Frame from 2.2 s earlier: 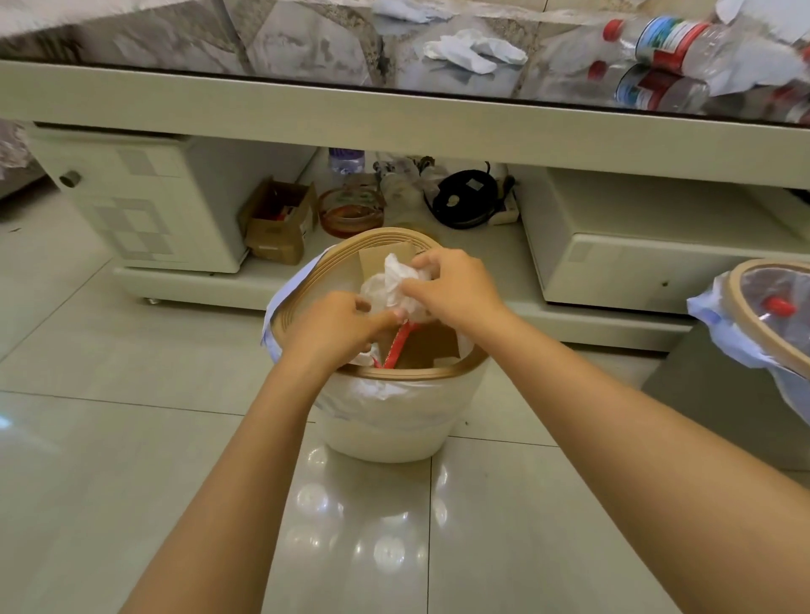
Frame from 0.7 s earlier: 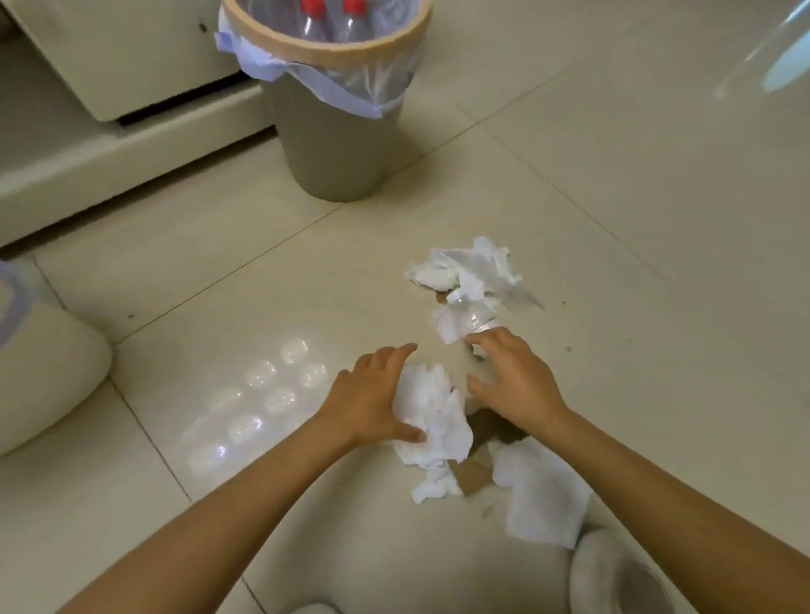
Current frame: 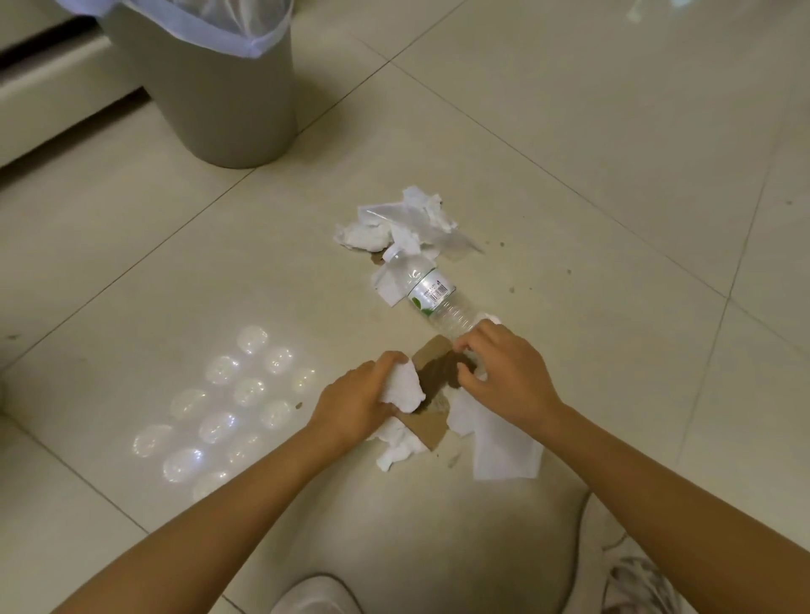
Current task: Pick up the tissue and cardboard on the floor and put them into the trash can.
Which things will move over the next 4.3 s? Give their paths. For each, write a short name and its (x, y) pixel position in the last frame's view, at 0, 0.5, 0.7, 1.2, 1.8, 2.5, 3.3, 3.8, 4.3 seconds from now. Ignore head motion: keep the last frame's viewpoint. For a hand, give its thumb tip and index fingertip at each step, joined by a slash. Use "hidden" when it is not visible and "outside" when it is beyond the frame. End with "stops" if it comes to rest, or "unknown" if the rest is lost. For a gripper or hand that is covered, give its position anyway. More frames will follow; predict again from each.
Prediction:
brown cardboard piece with tissue: (418, 390) (365, 349) (346, 331) (321, 317) (295, 330) (271, 326) (124, 308) hidden hidden
crumpled white tissue scraps: (486, 322) (486, 322) (471, 322) (475, 309) (400, 250) (378, 255) (262, 204) outside hidden
left hand: (399, 398)/(403, 355) (346, 333)/(349, 327) (321, 319)/(327, 318) (294, 311)/(307, 310) (267, 325)/(275, 320) (240, 326)/(250, 322) (71, 312)/(87, 294) unknown
right hand: (462, 367)/(460, 351) (484, 402)/(489, 325) (481, 375)/(474, 307) (477, 314)/(482, 320) (402, 279)/(386, 234) (388, 263)/(384, 256) (257, 207)/(252, 191) outside unknown

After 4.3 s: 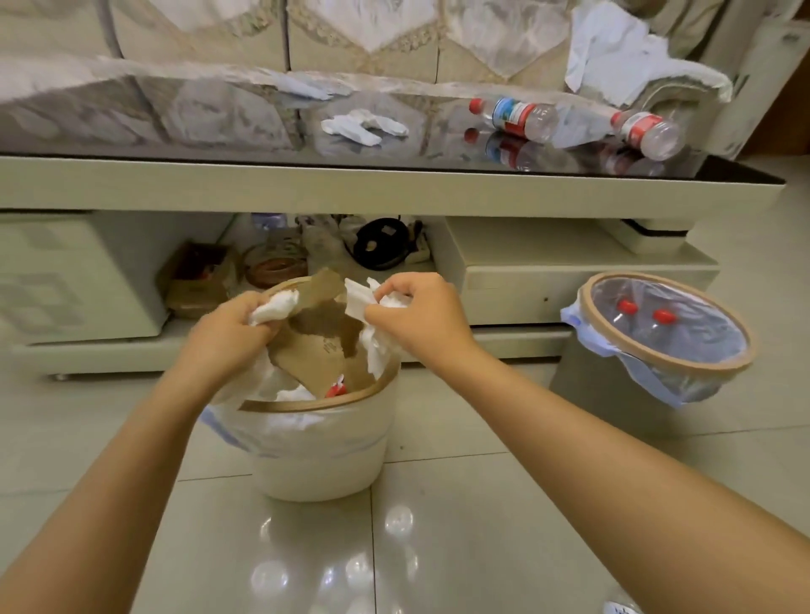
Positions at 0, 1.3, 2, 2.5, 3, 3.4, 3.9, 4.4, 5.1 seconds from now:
crumpled white tissue scraps: (376, 319) (390, 387) hidden hidden hidden hidden hidden hidden hidden
tissue with clear plastic wrapper: outside outside outside outside outside outside (755, 605) outside outside
left hand: (281, 312)/(284, 310) (559, 419)/(566, 412) outside/(716, 593) outside/(732, 601) outside/(686, 594) (684, 601)/(692, 586) outside/(745, 596) outside outside
right hand: (366, 308)/(367, 297) (614, 500)/(625, 499) outside outside outside outside/(711, 599) outside/(725, 579) outside outside

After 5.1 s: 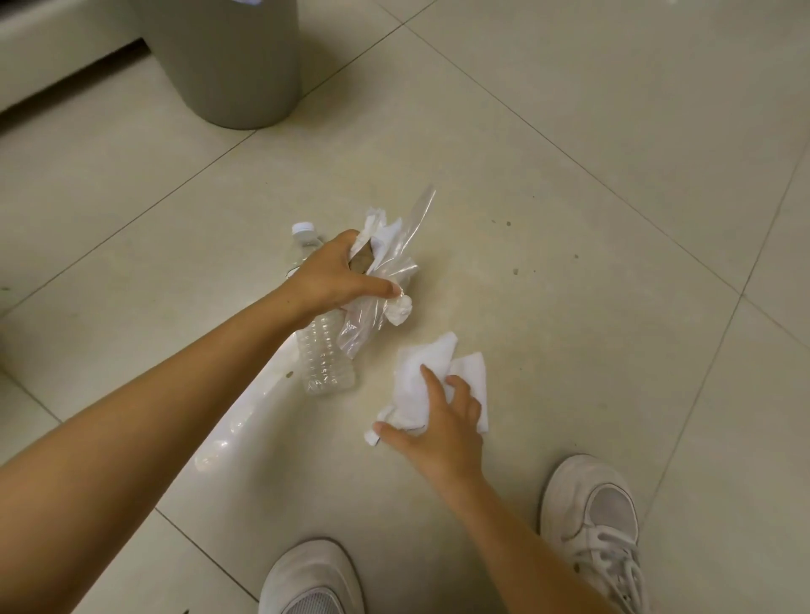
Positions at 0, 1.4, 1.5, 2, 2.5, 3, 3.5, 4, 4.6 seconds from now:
tissue with clear plastic wrapper: (382, 266) hidden hidden outside outside outside outside hidden hidden
flat white tissue sheets: (437, 384) outside outside outside outside outside stops

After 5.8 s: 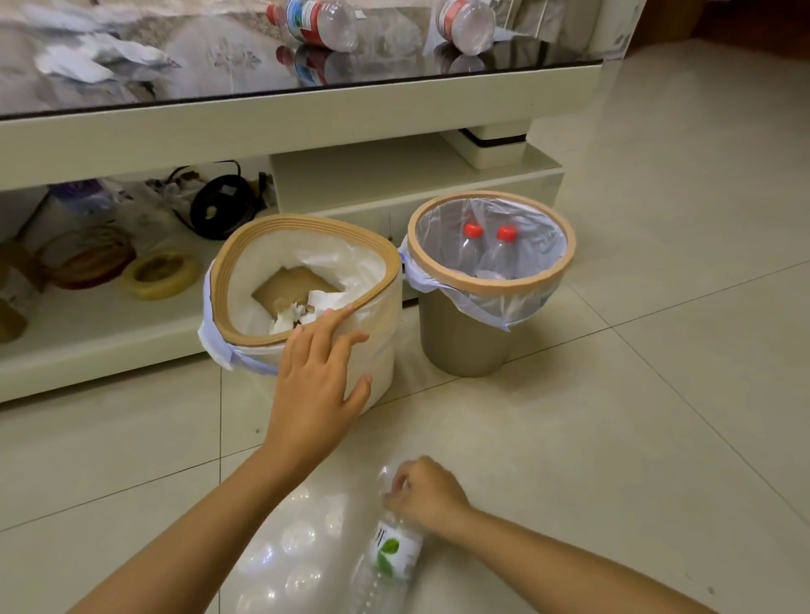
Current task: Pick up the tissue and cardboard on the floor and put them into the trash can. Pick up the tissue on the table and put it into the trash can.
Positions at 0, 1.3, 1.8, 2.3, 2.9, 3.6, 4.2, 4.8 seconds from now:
clear bottle with white cap: (390, 557) (459, 248) hidden hidden outside hidden hidden hidden
bent white tissue strip: (99, 56) (99, 56) (99, 56) (99, 56) (99, 56) (99, 56) (125, 65) (35, 26)
left hand: (366, 374)/(359, 340) (362, 291)/(324, 327) (358, 298)/(323, 326) (258, 223)/(264, 223) outside (56, 11)/outside (119, 66)/(133, 60) (12, 13)/(15, 18)
right hand: (384, 496)/(390, 494) (445, 227)/(440, 211) (430, 244)/(423, 245) (355, 167)/(356, 167) outside outside outside outside

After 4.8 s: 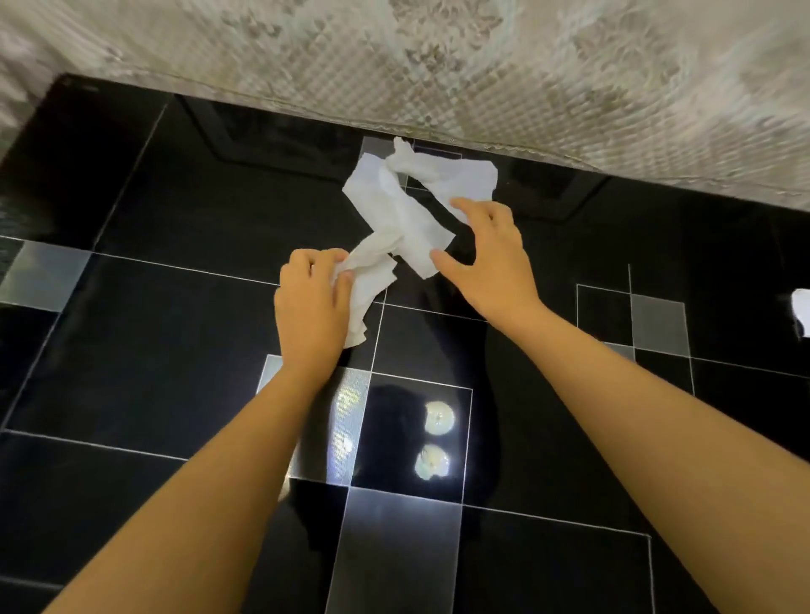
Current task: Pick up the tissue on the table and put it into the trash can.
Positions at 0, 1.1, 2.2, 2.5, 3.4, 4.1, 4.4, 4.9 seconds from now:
bent white tissue strip: (364, 279) (360, 267) (664, 337) (661, 337) (649, 553) outside outside outside
pair of white tissue strips: (418, 196) (523, 234) (796, 305) (762, 319) (766, 579) outside outside hidden
small rectangular white tissue: (801, 311) (801, 311) outside hidden hidden hidden hidden hidden
left hand: (343, 270)/(342, 255) (350, 265)/(329, 263) (650, 334)/(648, 324) (649, 335)/(648, 322) (676, 539)/(661, 538) outside outside outside
right hand: (432, 250)/(452, 197) (551, 247)/(541, 248) (781, 325)/outside (774, 330)/(791, 338) (763, 599)/(763, 605) outside outside outside

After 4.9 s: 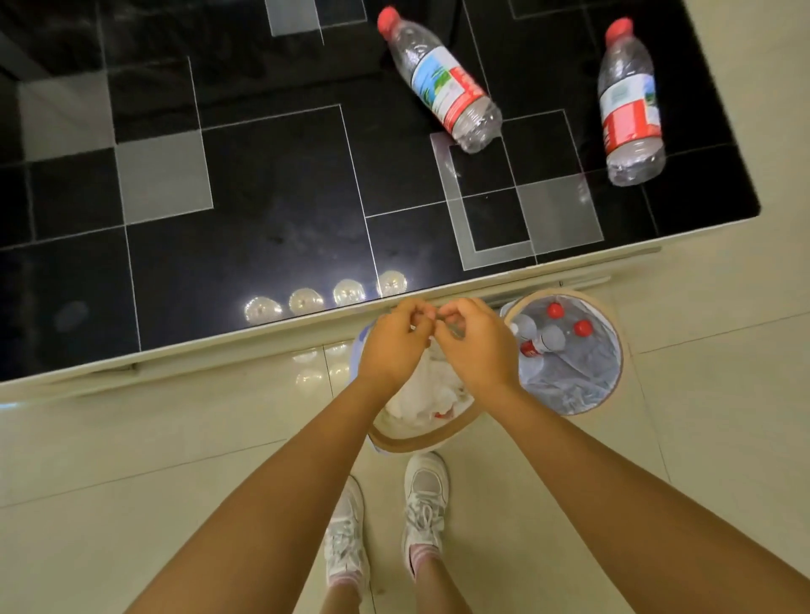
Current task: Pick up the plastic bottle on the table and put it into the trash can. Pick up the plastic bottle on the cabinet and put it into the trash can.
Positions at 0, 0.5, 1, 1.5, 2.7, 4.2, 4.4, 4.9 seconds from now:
red-capped bottle with blue and red label: (442, 82) (442, 82) (439, 92) (485, 126) (563, 335) (571, 368) stops
red-capped bottle with white and red label: (629, 106) (629, 106) (618, 106) (571, 146) (587, 315) (595, 381) stops
left hand: (425, 316)/(436, 316) (468, 123)/(441, 116) (472, 65)/(399, 69) (520, 90)/(466, 104) (591, 349)/(574, 308) (756, 277)/(765, 253) outside unknown
right hand: (438, 321)/(438, 315) (559, 167)/(566, 144) (589, 102)/(606, 68) (593, 157)/(618, 99) (586, 354)/(620, 290) outside outside unknown

